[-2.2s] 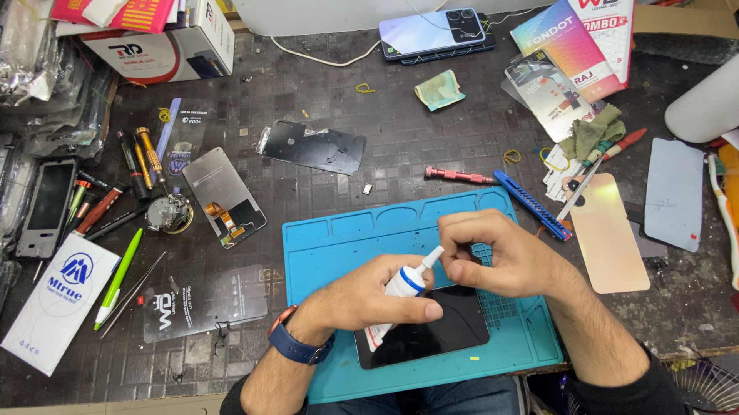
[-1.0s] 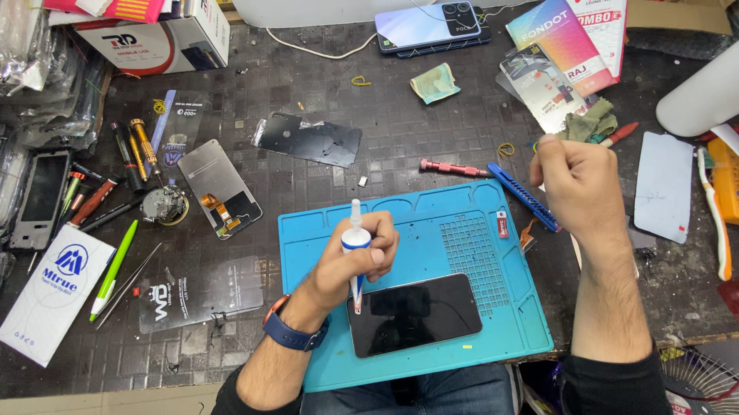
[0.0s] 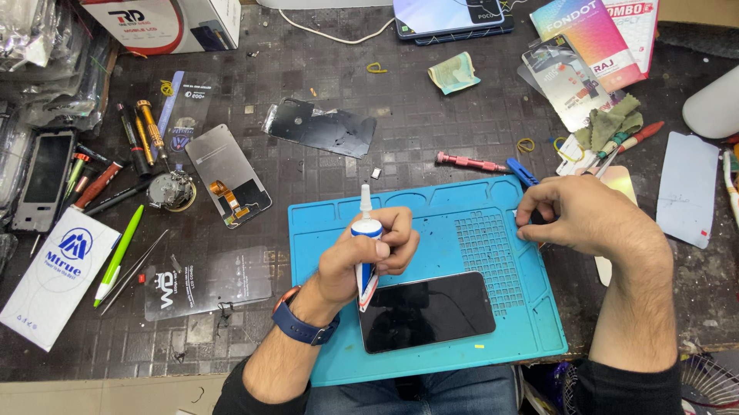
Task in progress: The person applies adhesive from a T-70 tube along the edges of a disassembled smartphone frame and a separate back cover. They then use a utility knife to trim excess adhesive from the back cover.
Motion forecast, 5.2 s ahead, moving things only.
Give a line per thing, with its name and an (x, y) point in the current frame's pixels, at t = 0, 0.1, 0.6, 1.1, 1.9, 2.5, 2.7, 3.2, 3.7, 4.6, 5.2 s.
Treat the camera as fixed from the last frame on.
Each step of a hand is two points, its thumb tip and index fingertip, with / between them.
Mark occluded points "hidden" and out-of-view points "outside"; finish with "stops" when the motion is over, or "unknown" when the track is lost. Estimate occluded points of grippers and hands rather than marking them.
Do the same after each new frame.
blue and white T-70 adhesive tube: (366, 248) (367, 250) (376, 272) (395, 276) (445, 233) (484, 185) (484, 183) (485, 181) (581, 145) (630, 174) (490, 289)
small white tube cap: (366, 197) (367, 198) (371, 206) (407, 225) (390, 217) (427, 213) (432, 207) (435, 205) (422, 202) hidden hidden
left hand: (380, 249)/(375, 247) (381, 249)/(376, 247) (379, 251)/(397, 265) (411, 281)/(414, 276) (444, 240)/(439, 210) (433, 230)/(426, 198) (431, 215)/(432, 203) (426, 208)/(429, 214) (416, 204)/(420, 210) (411, 212)/(407, 202) (423, 215)/(418, 203)
right hand: (517, 240)/(522, 220) (519, 239)/(524, 218) (519, 230)/(526, 214) (515, 228)/(522, 219) (456, 267)/(456, 231) (509, 167)/(504, 181) (512, 163)/(506, 175) (515, 161)/(507, 167) (617, 125)/(601, 152) (679, 135)/(630, 153) (482, 344)/(459, 268)

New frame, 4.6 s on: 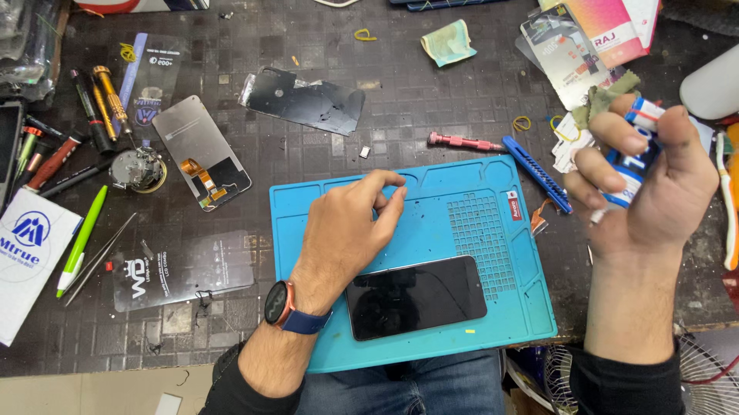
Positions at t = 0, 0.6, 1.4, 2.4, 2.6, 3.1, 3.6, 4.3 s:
blue and white T-70 adhesive tube: (633, 156) (482, 274) (467, 267) (495, 281) (499, 278) (536, 291) (585, 273) (478, 280)
black smartphone screen: (416, 297) (422, 298) (419, 295) (424, 297) (428, 296) (423, 291) (367, 338) (362, 345)
left hand: (403, 194)/(398, 183) (416, 197)/(411, 185) (450, 308)/(437, 249) (441, 327)/(432, 257) (438, 343)/(442, 252) (421, 335)/(411, 249) (403, 365)/(372, 277) (393, 367)/(368, 281)
right hand: (688, 114)/(635, 133) (474, 329)/(451, 252) (474, 323)/(465, 249) (497, 333)/(473, 253) (487, 332)/(464, 246) (499, 316)/(501, 250) (629, 250)/(567, 245) (479, 284)/(475, 262)

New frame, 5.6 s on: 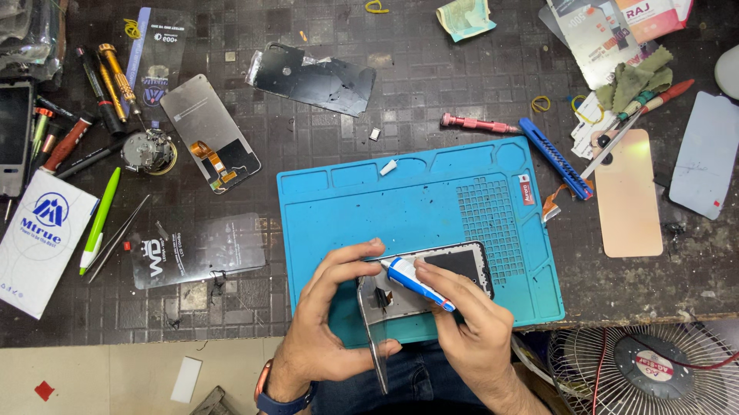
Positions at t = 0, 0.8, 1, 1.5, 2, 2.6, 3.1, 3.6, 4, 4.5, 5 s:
blue and white T-70 adhesive tube: (416, 284) (430, 284) (436, 283) (447, 282) (459, 280) (476, 279) (487, 279) (513, 274) (500, 271) (496, 271) (506, 270)
right hand: (432, 295)/(422, 266) (448, 296)/(436, 267) (450, 296)/(440, 266) (461, 293)/(454, 267) (473, 293)/(468, 265) (487, 289)/(483, 265) (499, 289)/(493, 265) (517, 282)/(524, 262) (512, 274)/(513, 260) (506, 273)/(508, 259) (513, 273)/(515, 261)

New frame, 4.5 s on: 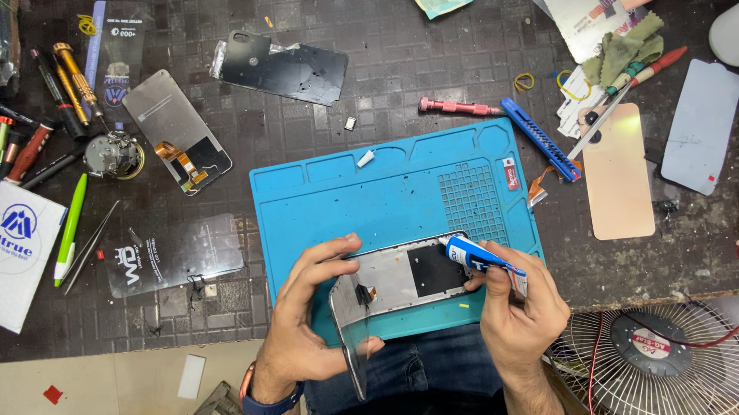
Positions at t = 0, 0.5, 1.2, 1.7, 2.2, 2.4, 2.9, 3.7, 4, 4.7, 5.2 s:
blue and white T-70 adhesive tube: (480, 259) (491, 259) (501, 258) (507, 259) (508, 266) (509, 268) (510, 272) (484, 293) (424, 296) (425, 294) (437, 294)
right hand: (491, 261)/(492, 246) (498, 261)/(500, 248) (511, 261)/(514, 248) (520, 262)/(521, 248) (519, 270)/(520, 254) (520, 271)/(522, 255) (522, 275)/(523, 261) (499, 289)/(502, 276) (436, 289)/(436, 276) (435, 289)/(436, 276) (448, 288)/(450, 274)

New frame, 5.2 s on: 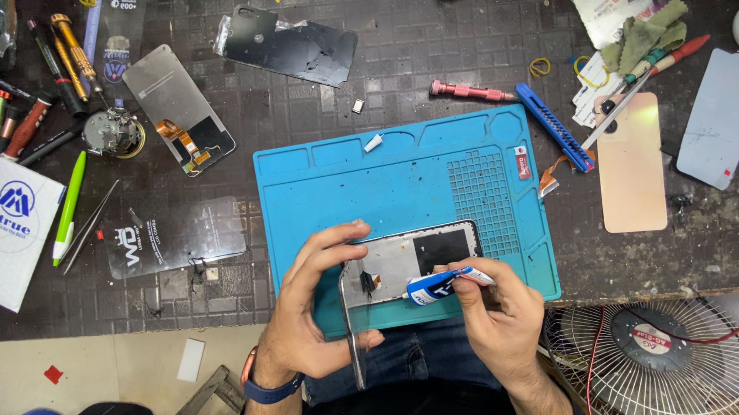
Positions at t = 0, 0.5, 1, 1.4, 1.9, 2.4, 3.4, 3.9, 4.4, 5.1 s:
blue and white T-70 adhesive tube: (443, 284) (456, 281) (469, 281) (479, 280) (491, 276) (500, 273) (518, 265) (530, 265) (537, 263) (543, 260)
right hand: (455, 277)/(457, 264) (471, 274)/(472, 262) (484, 274)/(484, 262) (494, 271)/(493, 261) (508, 268)/(508, 259) (516, 267)/(517, 255) (540, 259)/(538, 246) (554, 257)/(548, 244) (563, 256)/(556, 245) (568, 253)/(562, 243)

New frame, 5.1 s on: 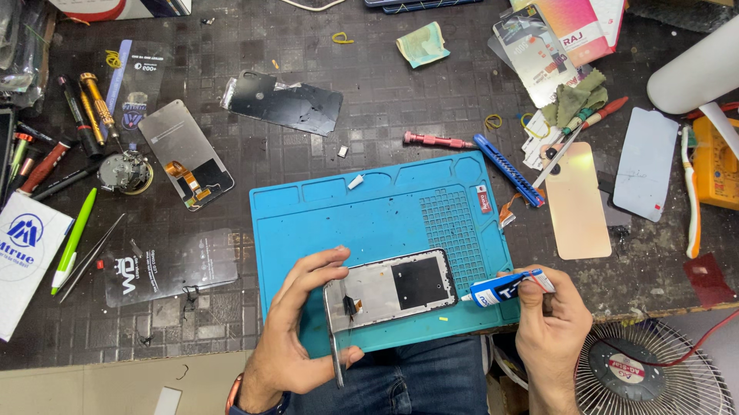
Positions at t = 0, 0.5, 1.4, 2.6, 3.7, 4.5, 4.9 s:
blue and white T-70 adhesive tube: (505, 287) (504, 286) (472, 316) (462, 238) (426, 341) (360, 329) (366, 325)
black smartphone screen: (335, 330) (334, 332) (339, 333) (369, 282) (364, 229) (376, 226) (377, 228)
disassembled smartphone frame: (391, 288) (391, 288) (392, 284) (373, 249) (374, 265) (366, 277) (366, 277)
left hand: (358, 356)/(346, 271) (360, 356)/(346, 272) (362, 356)/(345, 274) (350, 298)/(350, 283) (342, 247)/(344, 215) (356, 239)/(360, 204) (353, 242)/(359, 208)
right hand: (524, 279)/(521, 272) (523, 279)/(520, 270) (500, 298)/(483, 300) (492, 222)/(472, 216) (435, 348)/(443, 332) (369, 337)/(382, 335) (374, 333)/(391, 335)

